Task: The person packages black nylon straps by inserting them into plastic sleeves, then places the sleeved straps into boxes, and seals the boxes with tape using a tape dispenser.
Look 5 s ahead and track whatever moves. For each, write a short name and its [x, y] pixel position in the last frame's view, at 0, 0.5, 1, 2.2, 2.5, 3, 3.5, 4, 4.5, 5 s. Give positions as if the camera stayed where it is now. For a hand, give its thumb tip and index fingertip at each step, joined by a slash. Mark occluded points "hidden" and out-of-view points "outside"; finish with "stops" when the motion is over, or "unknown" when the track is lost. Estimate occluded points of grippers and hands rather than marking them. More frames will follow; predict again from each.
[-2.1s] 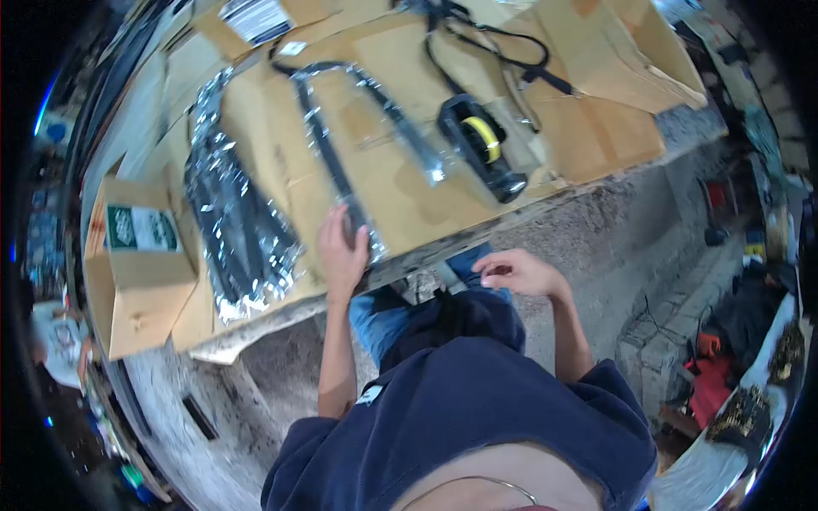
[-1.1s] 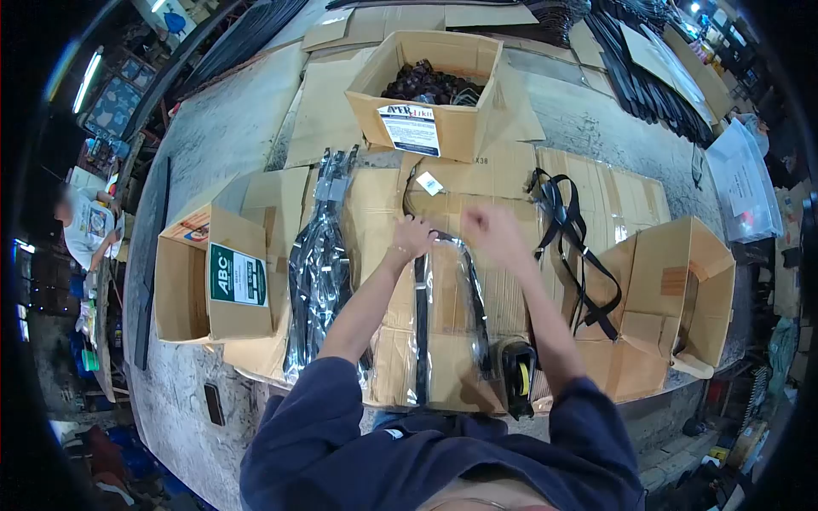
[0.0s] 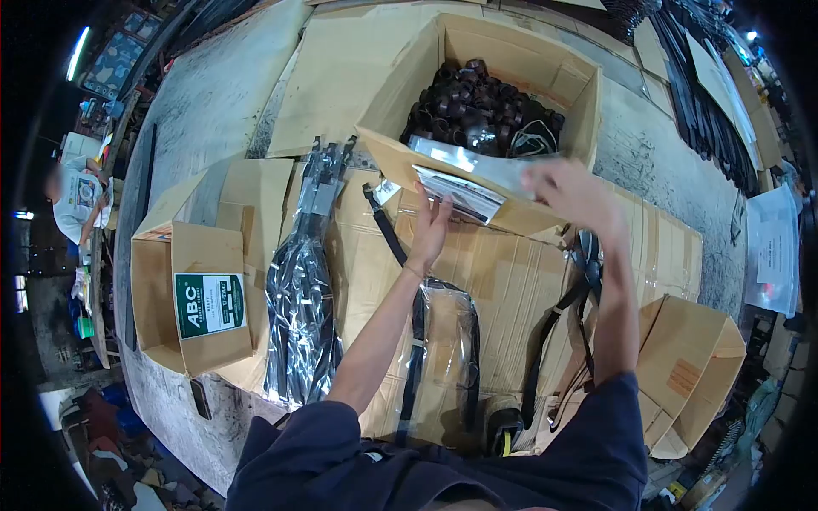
black Y-shaped strap with tag and plastic-sleeved ends: [426, 285] [426, 285] [426, 285] [425, 291] [406, 297] [357, 425] outside outside outside outside
short clear plastic sleeve: [473, 162] [473, 162] [508, 258] [292, 373] [269, 355] hidden hidden hidden hidden hidden
left hand: [449, 197]/[411, 182] [408, 257]/[400, 240] [436, 335]/[461, 324] [304, 377]/[303, 376] [285, 358]/[281, 355] [191, 508]/[185, 500] unknown
right hand: [534, 190]/[528, 179] [494, 114]/[489, 115] [533, 290]/[526, 290] [374, 227]/[382, 211] [365, 239]/[367, 223] [404, 459]/[413, 436] outside outside outside outside

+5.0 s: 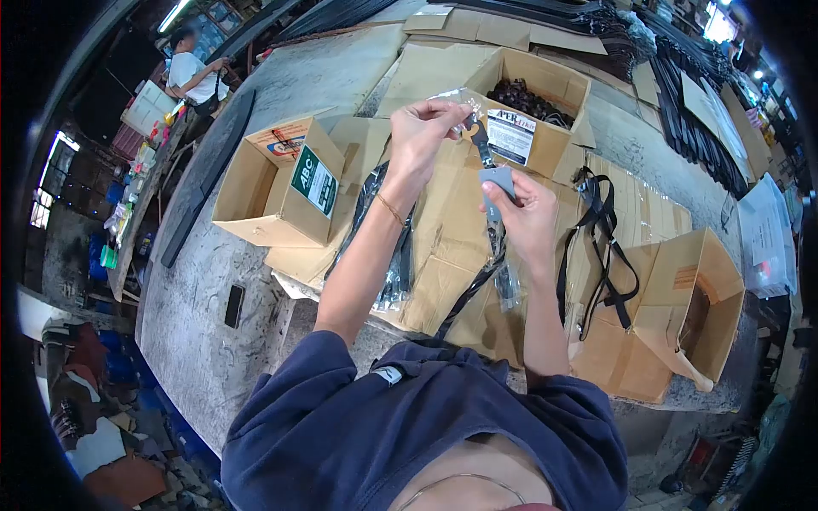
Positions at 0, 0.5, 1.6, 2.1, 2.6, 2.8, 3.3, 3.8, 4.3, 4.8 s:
black Y-shaped strap with tag and plastic-sleeved ends: [493, 224] [490, 217] [492, 221] [475, 210] [462, 221] [462, 221] [451, 229] stops
short clear plastic sleeve: [460, 105] [462, 127] [463, 142] [428, 125] [420, 136] [422, 139] [411, 154] [406, 160] [410, 163] [404, 154]
left hand: [464, 109]/[461, 110] [475, 144]/[472, 145] [476, 172]/[468, 170] [455, 148]/[456, 143] [436, 141]/[426, 135] [440, 156]/[433, 146] [418, 149]/[414, 149] [406, 148]/[405, 150] [419, 162]/[414, 160] [399, 157]/[405, 155]
right hand: [487, 185]/[488, 175] [478, 174]/[500, 151] [473, 182]/[507, 148] [473, 187]/[486, 170] [459, 195]/[470, 176] [461, 197]/[473, 178] [443, 210]/[452, 188] [445, 216]/[444, 192] [452, 210]/[453, 188] [457, 215]/[454, 187]

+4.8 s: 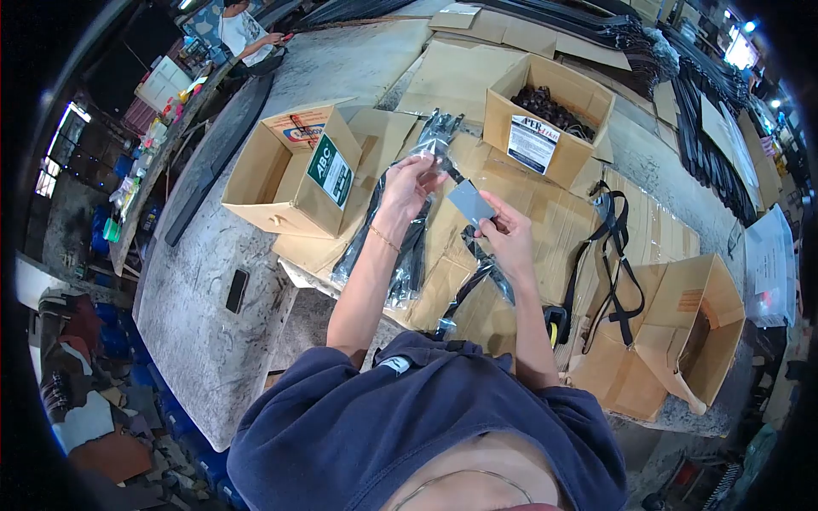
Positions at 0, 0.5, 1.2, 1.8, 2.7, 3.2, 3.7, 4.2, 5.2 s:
black Y-shaped strap with tag and plastic-sleeved ends: [473, 234] [473, 232] [478, 230] [479, 227] [482, 226] [473, 203] [461, 196] [470, 209] [490, 207]
short clear plastic sleeve: [431, 153] [430, 155] [458, 157] [476, 168] [477, 166] [454, 113] [449, 147] [470, 184] [490, 178]
left hand: [426, 156]/[431, 155] [437, 155]/[433, 151] [459, 164]/[459, 163] [473, 173]/[471, 150] [490, 200]/[488, 188] [475, 153]/[474, 142] [457, 130]/[464, 145] [472, 184]/[476, 188] [486, 208]/[472, 183]
right hand: [481, 221]/[481, 192] [482, 219]/[482, 194] [487, 213]/[493, 197] [489, 206]/[497, 201] [488, 213]/[495, 201] [483, 199]/[482, 193] [471, 190]/[478, 170] [478, 205]/[485, 186] [502, 177]/[501, 171]

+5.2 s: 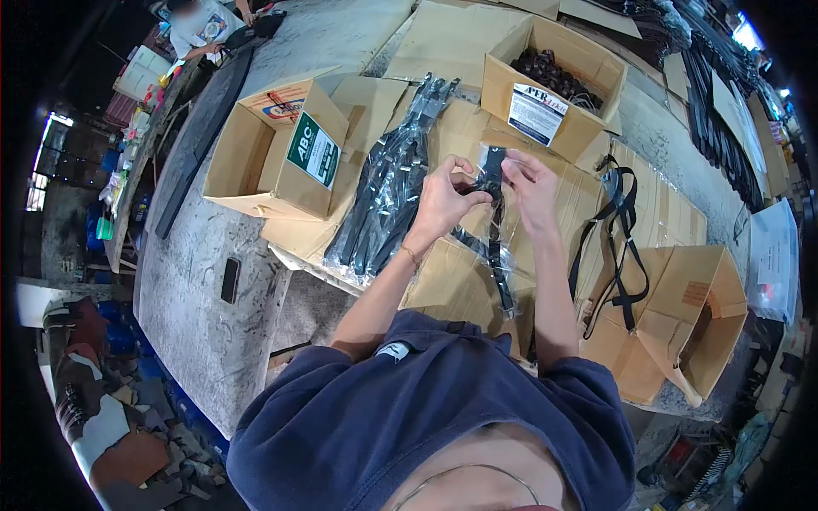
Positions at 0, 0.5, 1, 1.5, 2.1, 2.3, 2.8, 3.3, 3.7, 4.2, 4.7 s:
black Y-shaped strap with tag and plastic-sleeved ends: [491, 198] [487, 201] [491, 212] [506, 235] [523, 255] [510, 234] [515, 255] [518, 271] [519, 276] [520, 274] [526, 277]
short clear plastic sleeve: [491, 164] [482, 167] [492, 175] [512, 200] [530, 221] [511, 202] [512, 220] [518, 235] [521, 241] [523, 242] [527, 246]
left hand: [486, 198]/[469, 170] [483, 196]/[466, 181] [480, 197]/[478, 184] [495, 222]/[495, 218] [515, 239]/[512, 242] [494, 225]/[497, 228] [497, 241]/[500, 242] [505, 256]/[506, 255] [510, 260]/[510, 263] [512, 263]/[512, 266] [519, 270]/[521, 271]
right hand: [504, 164]/[503, 155] [497, 178]/[498, 163] [502, 203]/[504, 185] [521, 228]/[523, 211] [557, 249]/[553, 240] [570, 334]/[572, 331] [543, 352]/[544, 352] [546, 364]/[550, 357] [540, 371]/[545, 357] [541, 378]/[558, 357] [562, 308]/[555, 302]

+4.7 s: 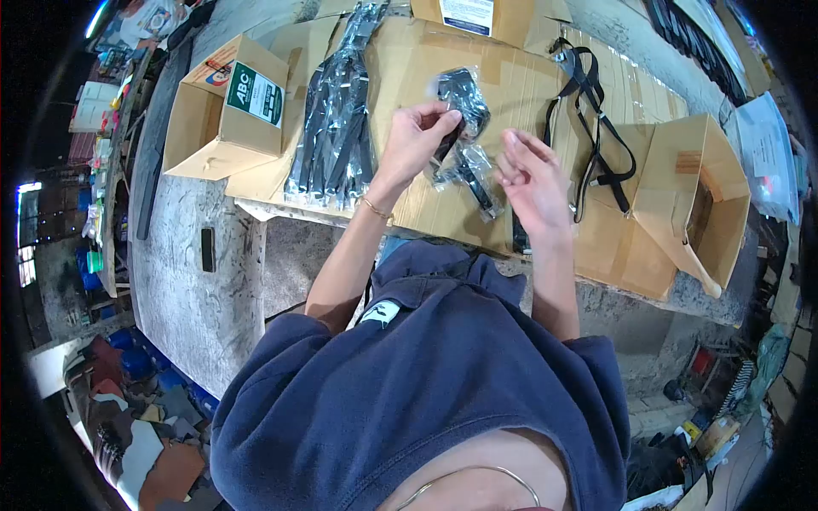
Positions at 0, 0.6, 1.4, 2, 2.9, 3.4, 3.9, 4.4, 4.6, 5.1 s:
black Y-shaped strap with tag and plastic-sleeved ends: [467, 124] [467, 123] [472, 127] outside [431, 37] [443, 51] [461, 73] [471, 101] [474, 105] [481, 119]
short clear plastic sleeve: [456, 89] [466, 92] [472, 96] outside [421, 3] [438, 16] [463, 34] [458, 68] [460, 69] [470, 88]
left hand: [454, 116]/[459, 120] [462, 113]/[469, 117] [470, 131]/[472, 127] outside [413, 27]/[420, 24] [427, 45]/[430, 34] [449, 58]/[454, 52] [453, 95]/[451, 80] [454, 99]/[449, 85] [465, 116]/[459, 100]
right hand: [511, 137]/[502, 134] [494, 116]/[485, 113] [479, 122]/[486, 103] outside [446, 11]/[441, 5] [457, 25]/[454, 22] [482, 67]/[473, 48] [531, 242]/[536, 242] [530, 242]/[532, 243] [537, 241]/[534, 242]

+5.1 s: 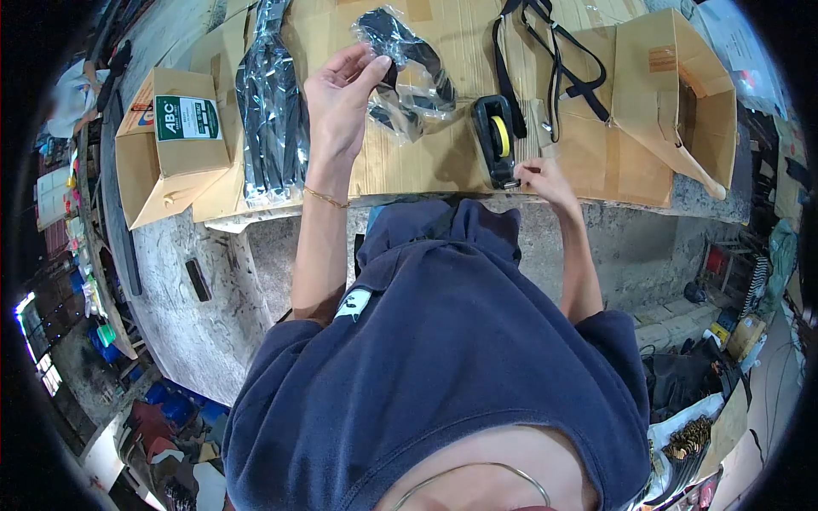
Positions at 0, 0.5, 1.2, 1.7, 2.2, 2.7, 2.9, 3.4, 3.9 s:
black Y-shaped strap with tag and plastic-sleeved ends: [404, 59] [418, 67] [424, 69] [418, 67] [414, 64] [412, 63] [415, 64] [425, 63] [399, 21]
short clear plastic sleeve: [380, 29] [398, 36] [405, 37] [401, 37] [399, 39] [401, 37] [405, 39] [414, 36] outside
left hand: [382, 61]/[372, 46] [403, 69]/[393, 53] [409, 69]/[400, 53] [409, 62]/[402, 56] [410, 64]/[401, 54] [416, 65]/[403, 54] [425, 72]/[405, 55] [427, 78]/[412, 60] [416, 74]/[393, 42]
right hand: [515, 172]/[513, 173] [515, 192]/[518, 180] [522, 196]/[511, 172] [523, 149]/[527, 143] [458, 76]/[434, 70] [444, 66]/[431, 54] [440, 65]/[434, 52] [442, 70]/[440, 44] outside

